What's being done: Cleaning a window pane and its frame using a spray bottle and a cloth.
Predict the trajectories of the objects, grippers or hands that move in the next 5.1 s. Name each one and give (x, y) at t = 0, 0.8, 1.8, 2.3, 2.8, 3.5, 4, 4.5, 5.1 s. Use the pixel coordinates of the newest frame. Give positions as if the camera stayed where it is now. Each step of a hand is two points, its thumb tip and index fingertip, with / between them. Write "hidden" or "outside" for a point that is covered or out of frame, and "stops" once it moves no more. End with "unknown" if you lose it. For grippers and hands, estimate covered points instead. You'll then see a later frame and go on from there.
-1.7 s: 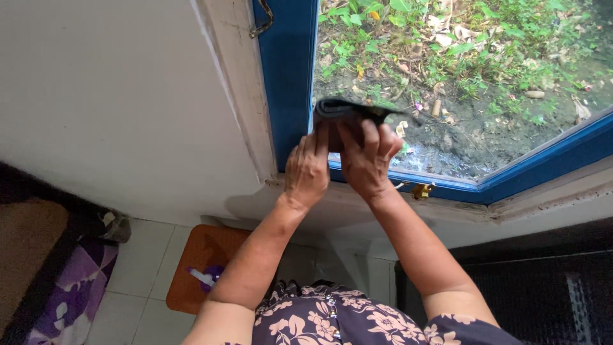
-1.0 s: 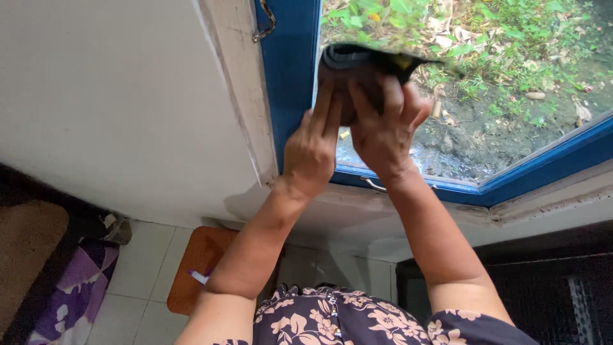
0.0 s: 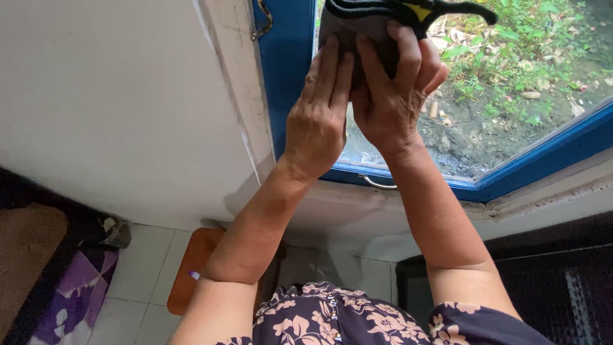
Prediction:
folded dark grey cloth: (374, 34) (358, 103) (414, 134) (500, 49) (462, 119) (545, 55) (529, 102) (445, 151) (445, 43)
left hand: (339, 95)/(345, 56) (331, 147)/(336, 115) (380, 174)/(396, 145) (427, 112)/(462, 75) (412, 158)/(435, 131) (464, 108)/(508, 71) (464, 142)/(497, 114) (400, 182)/(420, 159) (378, 109)/(408, 72)
right hand: (361, 76)/(363, 43) (351, 127)/(349, 106) (402, 154)/(407, 137) (472, 91)/(487, 55) (439, 143)/(451, 121) (511, 90)/(536, 58) (492, 128)/(517, 105) (430, 166)/(437, 149) (427, 90)/(434, 51)

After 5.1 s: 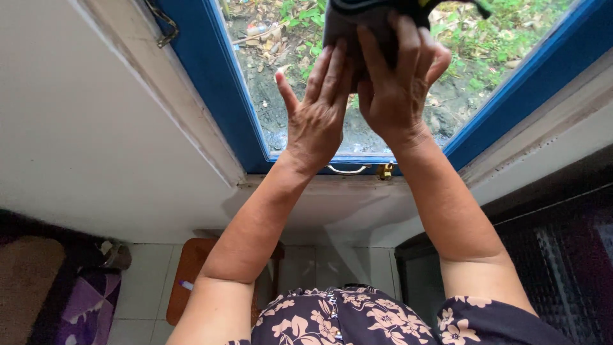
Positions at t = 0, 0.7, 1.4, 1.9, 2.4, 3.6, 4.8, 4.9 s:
folded dark grey cloth: (376, 24) (328, 124) (300, 97) (309, 149) (370, 107) (367, 56) (323, 28) (320, 23)
left hand: (330, 99)/(349, 59) (301, 157)/(305, 132) (281, 141)/(278, 109) (292, 180)/(289, 154) (338, 156)/(347, 122) (322, 118)/(315, 62) (279, 99)/(264, 41) (278, 102)/(260, 43)
right hand: (369, 73)/(364, 34) (326, 144)/(314, 129) (307, 122)/(296, 99) (312, 167)/(301, 153) (359, 133)/(364, 113) (321, 99)/(329, 54) (295, 70)/(274, 38) (289, 59)/(265, 28)

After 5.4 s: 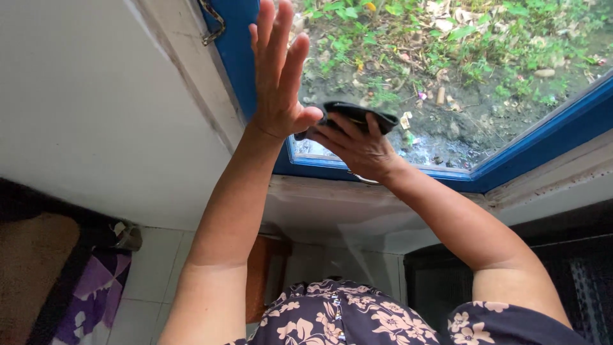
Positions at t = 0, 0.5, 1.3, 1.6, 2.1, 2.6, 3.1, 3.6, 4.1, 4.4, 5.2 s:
folded dark grey cloth: (354, 123) (384, 5) (502, 16) (456, 33) (415, 42) (375, 21) (368, 78) (386, 21) (367, 91) (427, 25) (409, 115)
left hand: (318, 116)/(306, 38) (321, 109)/(307, 33) (342, 82)/(348, 25) (332, 86)/(340, 28) (330, 102)/(330, 32) (340, 114)/(330, 47) (341, 121)/(343, 50) (341, 123)/(342, 57) (349, 82)/(357, 56) (380, 44)/(410, 25) (374, 128)/(390, 112)
right hand: (337, 142)/(314, 128) (350, 41)/(329, 3) (451, 46)/(450, 4) (417, 77)/(411, 38) (383, 84)/(372, 56) (345, 74)/(332, 38) (339, 106)/(324, 86) (353, 74)/(341, 30) (340, 120)/(325, 103) (387, 69)/(380, 45) (391, 138)/(375, 122)

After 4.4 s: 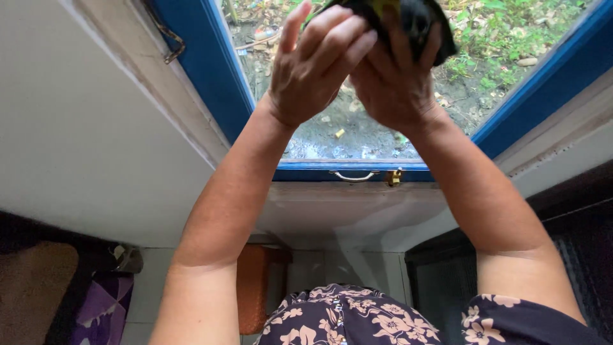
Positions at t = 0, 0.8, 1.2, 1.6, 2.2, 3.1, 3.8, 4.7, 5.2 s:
folded dark grey cloth: (391, 29) (389, 115) (408, 96) (483, 30) (408, 133) (360, 25) (330, 137) (340, 33) (337, 114)
left hand: (346, 51)/(371, 31) (354, 131)/(368, 114) (370, 113)/(392, 88) (421, 32)/outside (384, 153)/(402, 133) (298, 40)/(342, 5) (311, 166)/(316, 143) (300, 82)/(319, 44) (315, 153)/(320, 125)
right hand: (361, 73)/(351, 51) (376, 139)/(358, 125) (413, 121)/(397, 104) (490, 58)/(469, 16) (413, 154)/(403, 140) (374, 55)/(354, 12) (341, 160)/(332, 148) (346, 73)/(327, 41) (346, 145)/(340, 135)

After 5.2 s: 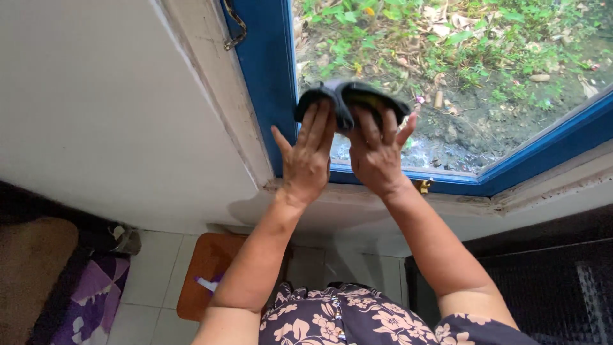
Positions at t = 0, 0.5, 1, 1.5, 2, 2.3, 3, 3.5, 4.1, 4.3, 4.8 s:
folded dark grey cloth: (351, 106) (352, 110) (366, 12) (343, 116) (351, 61) (357, 11) (336, 126) (422, 27) (410, 92) (407, 120) (522, 60)
left hand: (324, 144)/(333, 115) (325, 146)/(336, 116) (308, 56)/(345, 20) (318, 151)/(327, 127) (313, 111)/(330, 74) (301, 57)/(333, 20) (314, 158)/(322, 138) (359, 72)/(402, 30) (367, 130)/(396, 100) (373, 152)/(397, 125) (451, 97)/(503, 65)
right hand: (356, 138)/(351, 128) (359, 141)/(353, 125) (379, 57)/(359, 20) (351, 142)/(341, 125) (360, 104)/(347, 78) (374, 58)/(347, 17) (350, 149)/(334, 131) (422, 74)/(412, 41) (408, 127)/(403, 104) (408, 147)/(402, 129) (502, 102)/(504, 70)

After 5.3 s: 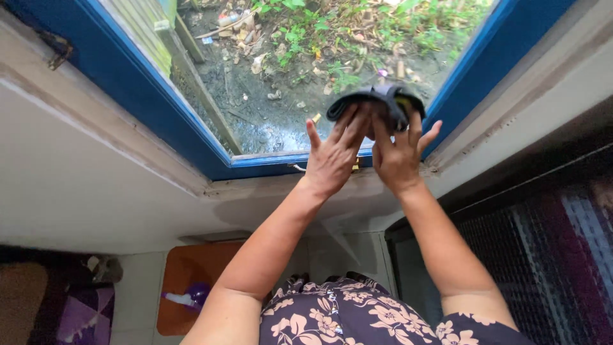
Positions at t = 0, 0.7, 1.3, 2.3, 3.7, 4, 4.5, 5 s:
folded dark grey cloth: (376, 108) (318, 71) (274, 122) (292, 99) (333, 123) (331, 142) (416, 58) (386, 123)
left hand: (348, 141)/(368, 112) (285, 118)/(303, 86) (256, 158)/(260, 128) (270, 144)/(280, 112) (312, 161)/(324, 133) (313, 175)/(324, 146) (369, 105)/(399, 71) (357, 155)/(377, 126)
right hand: (377, 137)/(375, 117) (329, 110)/(325, 83) (295, 150)/(286, 134) (309, 131)/(305, 119) (348, 151)/(345, 143) (347, 165)/(346, 161) (418, 95)/(417, 69) (390, 148)/(391, 129)

